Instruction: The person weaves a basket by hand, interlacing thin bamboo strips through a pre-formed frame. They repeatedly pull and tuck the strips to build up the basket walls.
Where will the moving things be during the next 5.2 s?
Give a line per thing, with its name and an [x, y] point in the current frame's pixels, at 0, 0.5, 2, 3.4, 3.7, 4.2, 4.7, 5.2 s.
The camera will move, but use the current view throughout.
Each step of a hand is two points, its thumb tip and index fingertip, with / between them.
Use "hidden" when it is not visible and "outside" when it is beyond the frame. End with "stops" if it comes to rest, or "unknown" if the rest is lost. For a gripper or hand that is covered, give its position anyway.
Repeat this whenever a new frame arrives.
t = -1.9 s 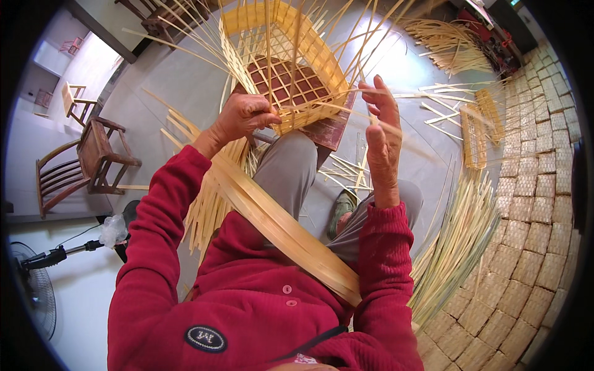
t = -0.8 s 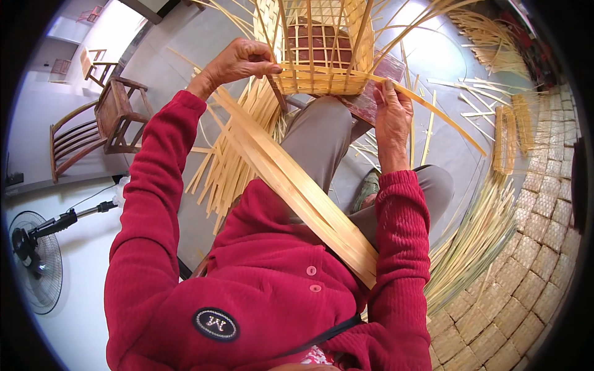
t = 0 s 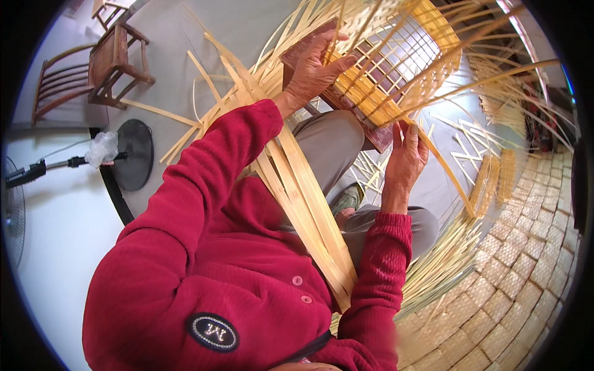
partly woven bamboo basket: [394, 60] [389, 56] [394, 60] [383, 61] [407, 54] [412, 60] stops
long flat bamboo weaving strip: [416, 130] [419, 132] [420, 153] [438, 117] [438, 120] [417, 145] [414, 180] [444, 150]
left hand: [356, 62]/[348, 38] [362, 70]/[347, 35] [379, 102]/[380, 96] [367, 91]/[378, 83] [361, 86]/[354, 78] [365, 98]/[358, 89] [378, 99]/[372, 89] [376, 98]/[373, 89]
right hand: [417, 129]/[415, 123] [420, 133]/[416, 126] [387, 121]/[391, 125] [377, 93]/[388, 97] [382, 102]/[390, 102] [417, 116]/[410, 115] [396, 115]/[398, 89] [421, 105]/[427, 93]

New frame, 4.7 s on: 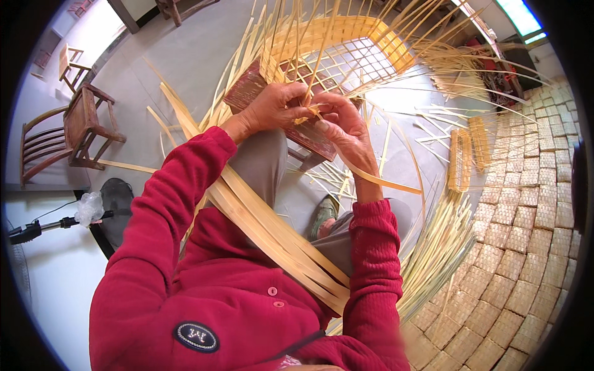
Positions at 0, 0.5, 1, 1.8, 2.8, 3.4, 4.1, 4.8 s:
long flat bamboo weaving strip: [362, 173] [387, 137] [384, 125] [392, 111] [360, 90] [338, 90] [350, 99] [334, 99]
left hand: [311, 111]/[304, 104] [310, 111]/[306, 104] [311, 111]/[307, 104] [301, 101]/[299, 97] [274, 90]/[269, 86] [268, 83]/[269, 66] [329, 93]/[343, 85] [313, 103]/[325, 97]
right hand: [320, 120]/[320, 96] [350, 104]/[354, 91] [352, 103]/[353, 93] [376, 91]/[368, 74] [380, 95]/[378, 87] [361, 94]/[358, 91] [361, 101]/[359, 97] [350, 101]/[347, 87]

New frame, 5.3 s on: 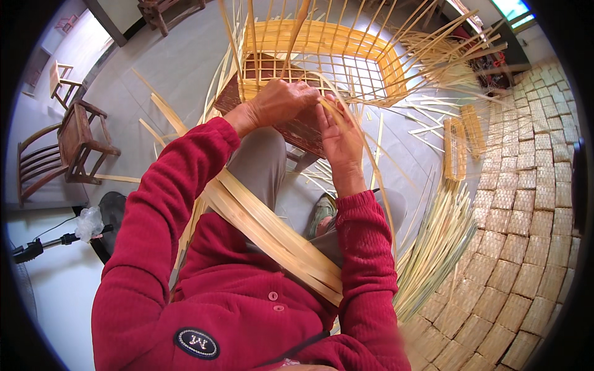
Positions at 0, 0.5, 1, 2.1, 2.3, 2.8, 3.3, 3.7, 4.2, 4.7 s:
partly woven bamboo basket: [320, 65] [317, 64] [292, 79] [286, 75] [287, 72] [286, 70] [287, 70] [284, 67] [287, 66] [288, 63]
long flat bamboo weaving strip: [325, 103] [320, 101] [294, 114] [311, 119] [313, 118] [316, 113] [322, 107] [315, 102] [316, 94] [307, 93]
left hand: [308, 101]/[311, 96] [308, 103]/[312, 91] [274, 103]/[268, 101] [301, 121]/[306, 113] [305, 118]/[305, 112] [306, 112]/[308, 108] [314, 105]/[313, 104] [310, 101]/[311, 98] [307, 91]/[304, 90] [290, 87]/[297, 85]
right hand: [344, 106]/[335, 99] [327, 104]/[327, 99] [329, 113]/[318, 115] [318, 124]/[319, 119] [325, 119]/[328, 107] [325, 106]/[324, 104] [326, 110]/[329, 112] [322, 117]/[329, 106] [337, 96]/[348, 97] [331, 92]/[342, 97]

